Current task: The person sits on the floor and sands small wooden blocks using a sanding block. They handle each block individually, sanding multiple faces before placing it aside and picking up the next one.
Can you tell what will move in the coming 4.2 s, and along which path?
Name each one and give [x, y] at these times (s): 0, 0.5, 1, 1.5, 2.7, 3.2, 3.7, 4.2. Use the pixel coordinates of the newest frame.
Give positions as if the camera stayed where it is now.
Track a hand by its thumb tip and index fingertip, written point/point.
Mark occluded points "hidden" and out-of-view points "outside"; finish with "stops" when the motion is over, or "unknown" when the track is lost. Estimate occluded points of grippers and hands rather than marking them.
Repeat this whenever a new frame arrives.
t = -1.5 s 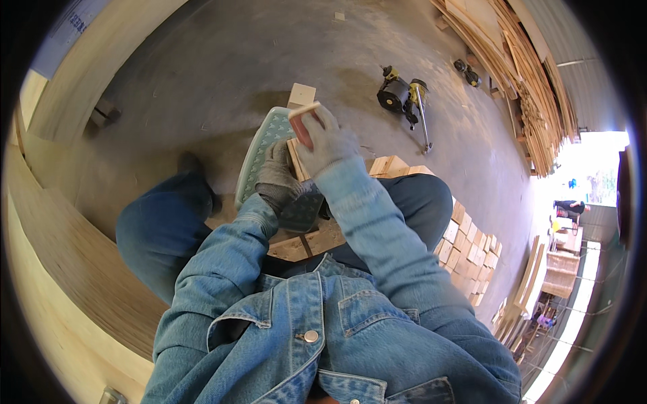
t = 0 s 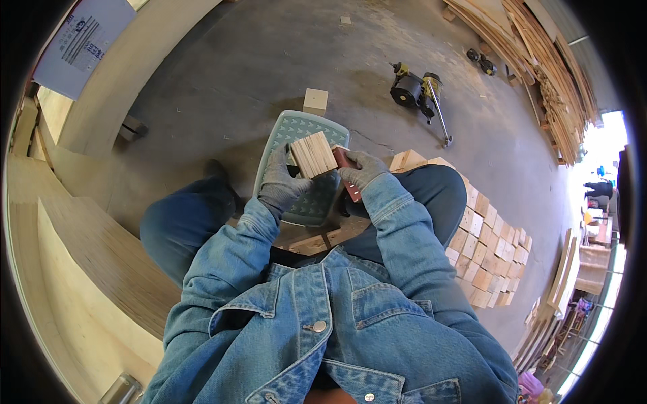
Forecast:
layered wooden block: [312, 155] [311, 156] [312, 160] [313, 150] [309, 161] [311, 161] [314, 155] [252, 130]
red sanding block: [347, 172] [335, 163] [317, 120] [313, 167] [315, 154] [310, 123] [354, 146] [302, 157]
left hand: [311, 178]/[288, 144] [318, 180]/[296, 143] [320, 177]/[300, 145] [316, 179]/[300, 145] [320, 175]/[301, 144] [322, 180]/[300, 147] [323, 174]/[298, 142] [258, 141]/[246, 133]
right hand: [337, 175]/[346, 156] [334, 189]/[342, 156] [315, 145]/[320, 117] [314, 188]/[314, 157] [315, 172]/[316, 140] [312, 146]/[315, 118] [345, 153]/[359, 133] [300, 180]/[307, 150]

